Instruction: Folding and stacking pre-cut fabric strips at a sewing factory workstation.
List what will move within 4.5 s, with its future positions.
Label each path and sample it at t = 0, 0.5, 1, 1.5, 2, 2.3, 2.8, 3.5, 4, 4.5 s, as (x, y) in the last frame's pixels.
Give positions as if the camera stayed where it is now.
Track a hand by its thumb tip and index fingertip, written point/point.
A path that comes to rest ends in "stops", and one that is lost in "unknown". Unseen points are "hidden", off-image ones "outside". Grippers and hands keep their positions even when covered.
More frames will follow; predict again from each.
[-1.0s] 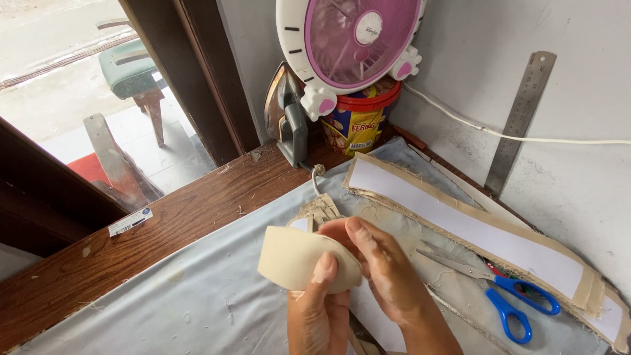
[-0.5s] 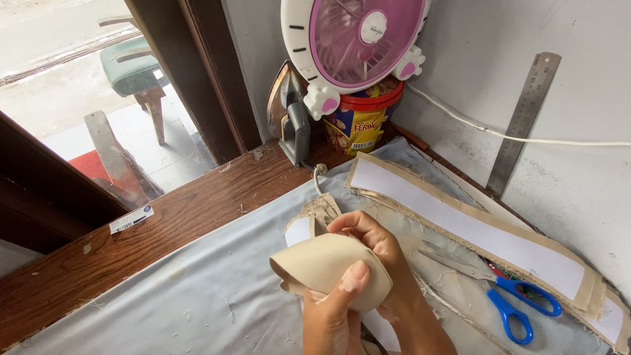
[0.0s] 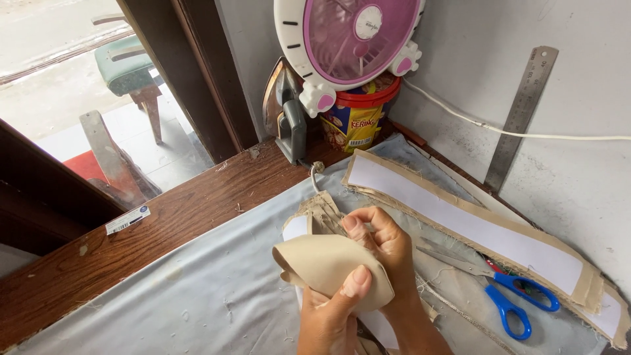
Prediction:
beige fabric collar strip: (332, 268) (296, 263) (334, 262) (186, 287) (106, 344) stops
beige fabric strip with white interfacing: (296, 228) (296, 228) (296, 228) (296, 228) (296, 228) (296, 228) (278, 276) (324, 205) (269, 230) (309, 229)
left hand: (362, 273)/(354, 243) (339, 257)/(326, 236) (295, 262)/(319, 222) (182, 282)/(156, 281) (148, 343)/(136, 349) (260, 272)/(257, 252) (279, 289)/(315, 281) (318, 272)/(334, 273) (286, 297)/(319, 316) (276, 271)/(299, 284)
right hand: (351, 218)/(346, 229) (359, 235)/(339, 246) (372, 231)/(365, 242) (350, 252)/(345, 245) (357, 264)/(353, 265) (343, 277)/(333, 271) (312, 282)/(310, 262) (313, 264)/(354, 196) (304, 302)/(342, 209) (348, 276)/(375, 201)

